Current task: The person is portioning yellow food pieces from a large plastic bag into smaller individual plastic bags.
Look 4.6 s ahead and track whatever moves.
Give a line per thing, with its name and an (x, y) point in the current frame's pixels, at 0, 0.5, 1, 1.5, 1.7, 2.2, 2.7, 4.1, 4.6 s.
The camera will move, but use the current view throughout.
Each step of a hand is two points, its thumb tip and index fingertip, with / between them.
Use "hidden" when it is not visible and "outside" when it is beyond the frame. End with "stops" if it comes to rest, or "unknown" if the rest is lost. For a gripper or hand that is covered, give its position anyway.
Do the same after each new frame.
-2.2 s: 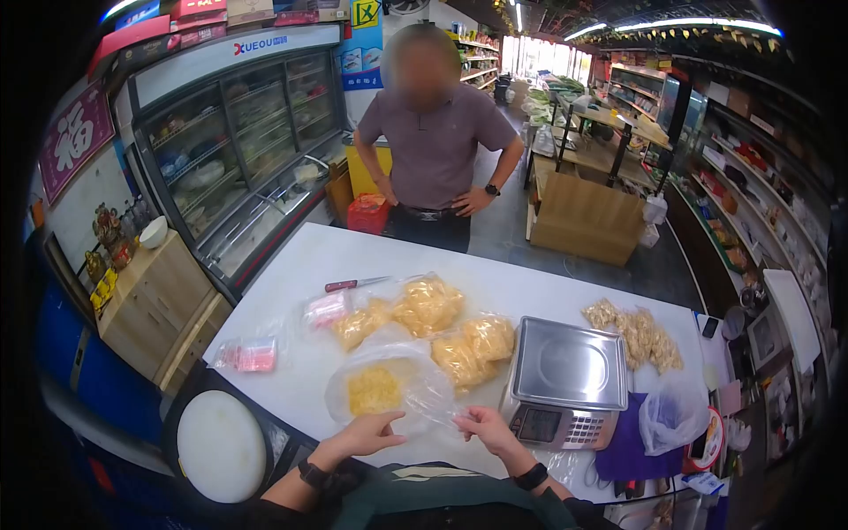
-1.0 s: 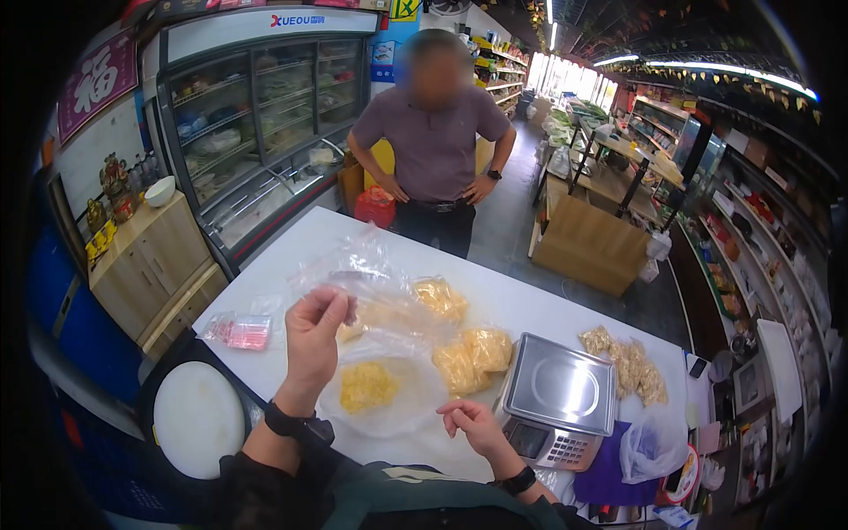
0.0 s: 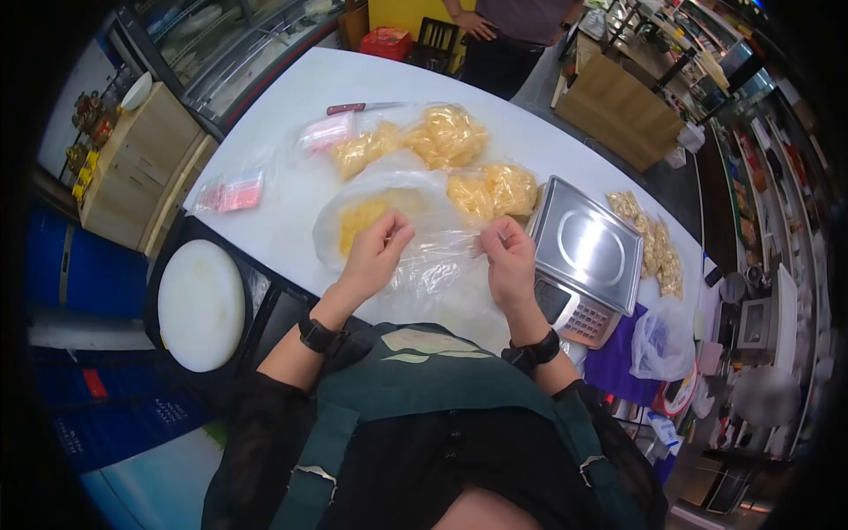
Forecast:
clear plastic zip bag: (440, 262) (454, 260) (464, 227) (467, 236) (469, 238) (469, 241) (522, 270) (511, 270) (503, 237)
left hand: (411, 231)/(409, 235) (408, 267)/(407, 267) (437, 253)/(438, 253) (446, 266)/(445, 246) (448, 274)/(448, 248) (440, 290)/(446, 262) (416, 299)/(424, 279) (348, 252)/(348, 242) (354, 275)/(340, 242)
right hand: (485, 228)/(482, 234) (513, 226)/(507, 233) (522, 232)/(516, 241) (524, 235)/(517, 238) (528, 235)/(521, 241) (534, 234)/(527, 240) (554, 235)/(552, 243) (504, 238)/(518, 230) (423, 213)/(446, 179)

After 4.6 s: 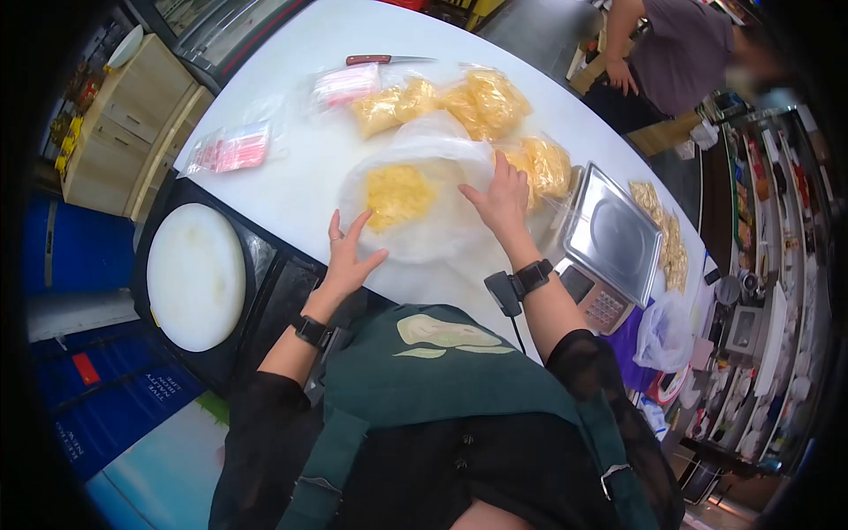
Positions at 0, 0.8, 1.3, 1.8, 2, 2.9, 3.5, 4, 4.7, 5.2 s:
large white plastic bag of yellow food pieces: (413, 195) (389, 188) (397, 184) (400, 192) (400, 198) (372, 188) (385, 173) (372, 164) (382, 174) (384, 163)
left hand: (385, 252)/(370, 214) (353, 231)/(337, 182) (345, 206)/(312, 159) (353, 168)/(368, 154) (338, 181)/(352, 182) (288, 144)/(312, 134) (339, 156)/(317, 113) (311, 169)/(309, 154) (326, 166)/(320, 152) (337, 162)/(334, 124)
right hand: (468, 189)/(497, 156) (421, 132)/(412, 115) (432, 143)/(431, 125) (435, 178)/(437, 154) (428, 202)/(418, 184) (421, 153)/(421, 145) (434, 143)/(443, 132) (418, 110)/(406, 102) (427, 177)/(450, 156) (418, 164)/(422, 143)

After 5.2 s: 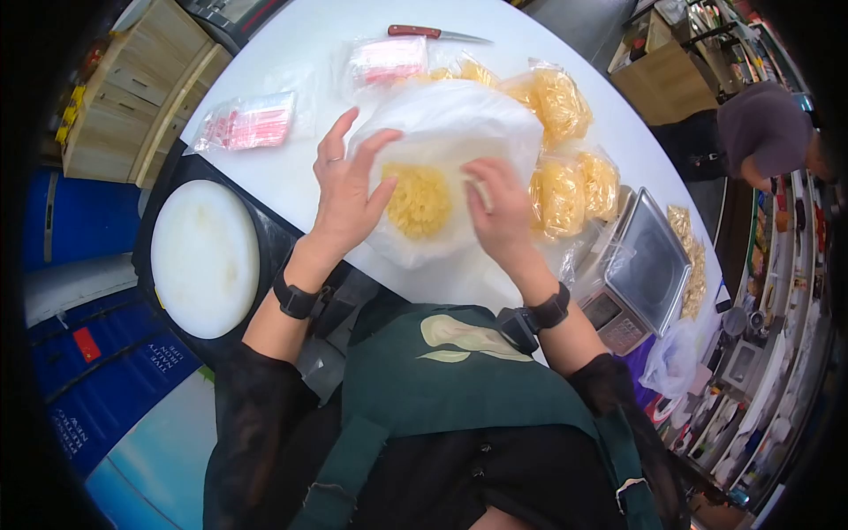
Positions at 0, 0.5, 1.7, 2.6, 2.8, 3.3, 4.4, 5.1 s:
large white plastic bag of yellow food pieces: (437, 175) (449, 163) (438, 172) stops
left hand: (381, 169)/(382, 125) (390, 158)/(409, 125) (415, 180)/(423, 166) (416, 191)/(425, 170) stops
right hand: (477, 182)/(487, 160) (445, 183)/(442, 174) (451, 175)/(440, 174) (445, 179)/(444, 180) (444, 172)/(441, 170) (435, 172)/(436, 170) (447, 167)/(447, 163) (432, 172)/(436, 170)

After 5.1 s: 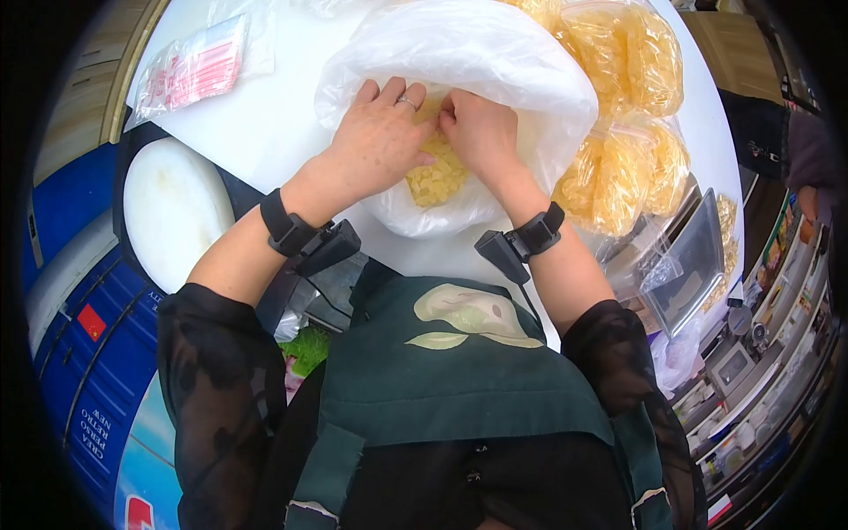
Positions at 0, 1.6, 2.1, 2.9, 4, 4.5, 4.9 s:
left hand: (419, 156)/(431, 121) (436, 176)/(459, 186) (435, 168)/(457, 177) (414, 138)/(461, 155) (414, 145)/(462, 159) (412, 140)/(457, 150) (438, 165)/(454, 145)
right hand: (445, 116)/(452, 112) (459, 122)/(461, 120) (465, 124)/(471, 123) (473, 172)/(470, 170) (466, 185)/(467, 180) (464, 181)/(468, 177) (475, 174)/(482, 173)

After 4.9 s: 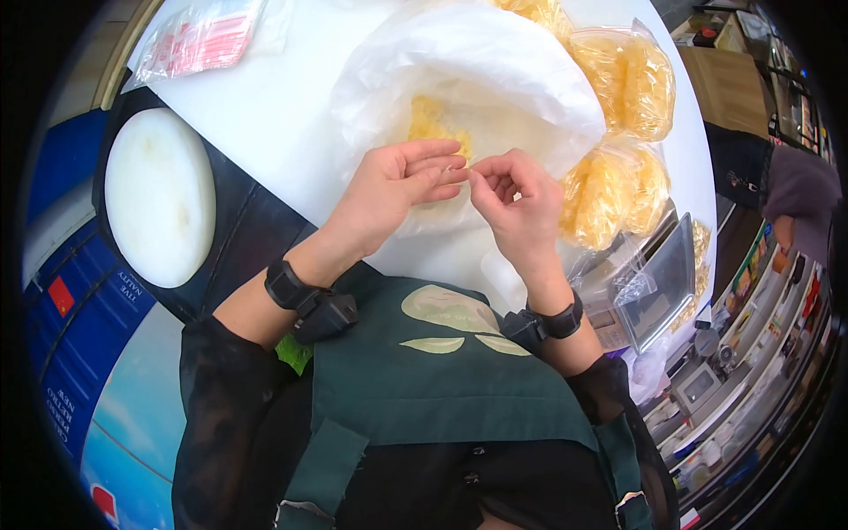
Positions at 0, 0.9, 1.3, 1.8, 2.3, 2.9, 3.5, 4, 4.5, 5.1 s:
left hand: (440, 164)/(455, 147) (439, 209)/(462, 196) (460, 247)/(492, 233) (511, 329)/(527, 319) (527, 447)/(527, 441) (475, 478)/(463, 465) (466, 501)/(472, 487) (516, 478)/(523, 464) (461, 448)/(481, 420) (422, 380)/(445, 348)
right hand: (473, 177)/(481, 176) (460, 232)/(463, 229) (502, 290)/(507, 285) (533, 372)/(535, 368) (512, 458)/(513, 455) (452, 493)/(454, 492) (458, 490)/(464, 485) (507, 507)/(524, 492) (535, 357)/(549, 360) (558, 354)/(557, 358)

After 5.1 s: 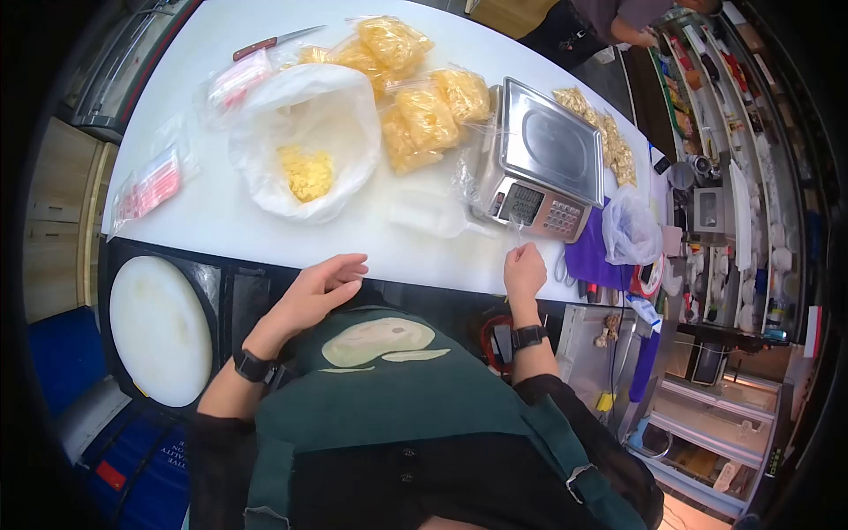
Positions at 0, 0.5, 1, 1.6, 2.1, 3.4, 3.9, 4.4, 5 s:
clear plastic zip bag: (473, 166) (473, 166) (436, 167) (336, 161) (334, 193) (279, 266) (270, 272) stops
large white plastic bag of yellow food pieces: (305, 146) (305, 146) (305, 146) (305, 146) (305, 146) (290, 147) (270, 138) (290, 147) (284, 141)
left hand: (357, 287)/(365, 259) (501, 223)/(505, 185) (425, 155)/(437, 136) (285, 153)/(274, 127) (290, 171)/(286, 150) (245, 230)/(252, 176) (239, 242)/(236, 181) stops
right hand: (517, 251)/(522, 257) (506, 259)/(510, 256) (510, 203)/(505, 196) (363, 162)/(370, 157) (352, 202)/(354, 190) (319, 110)/(326, 91) (295, 89)/(303, 76) (332, 148)/(338, 132) (341, 119)/(342, 110)

